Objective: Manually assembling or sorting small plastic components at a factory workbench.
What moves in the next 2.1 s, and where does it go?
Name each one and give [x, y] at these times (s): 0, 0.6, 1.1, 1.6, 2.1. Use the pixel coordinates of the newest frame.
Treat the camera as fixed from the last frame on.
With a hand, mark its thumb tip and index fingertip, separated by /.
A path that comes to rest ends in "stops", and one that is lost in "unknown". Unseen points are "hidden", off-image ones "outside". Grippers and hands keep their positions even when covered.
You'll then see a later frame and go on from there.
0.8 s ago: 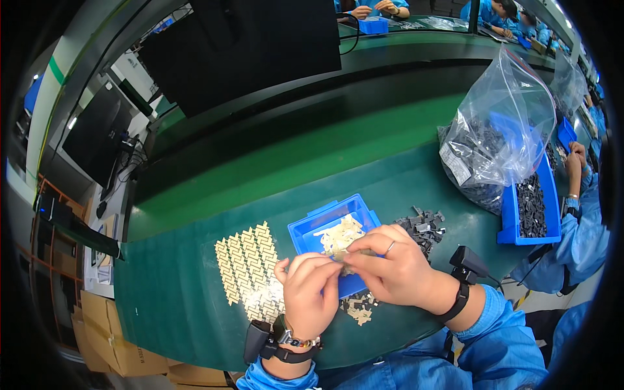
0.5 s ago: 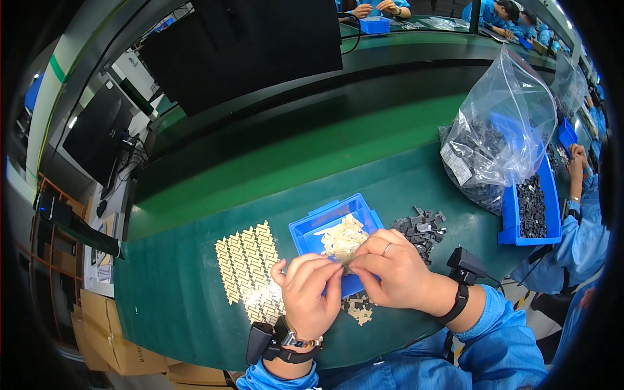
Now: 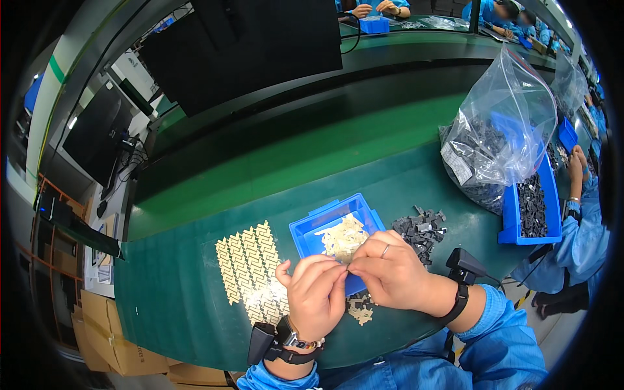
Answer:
small dark plastic component: [347, 269] [338, 266] [341, 276] [345, 272] [380, 259]
left hand: [342, 274]/[344, 271] [333, 272]/[335, 272] [335, 277]/[336, 282] [333, 278]/[335, 279] [338, 280]/[333, 265]
right hand: [358, 272]/[353, 268] [363, 265]/[358, 262] [365, 287]/[353, 277] [357, 278]/[357, 269] [380, 261]/[384, 258]

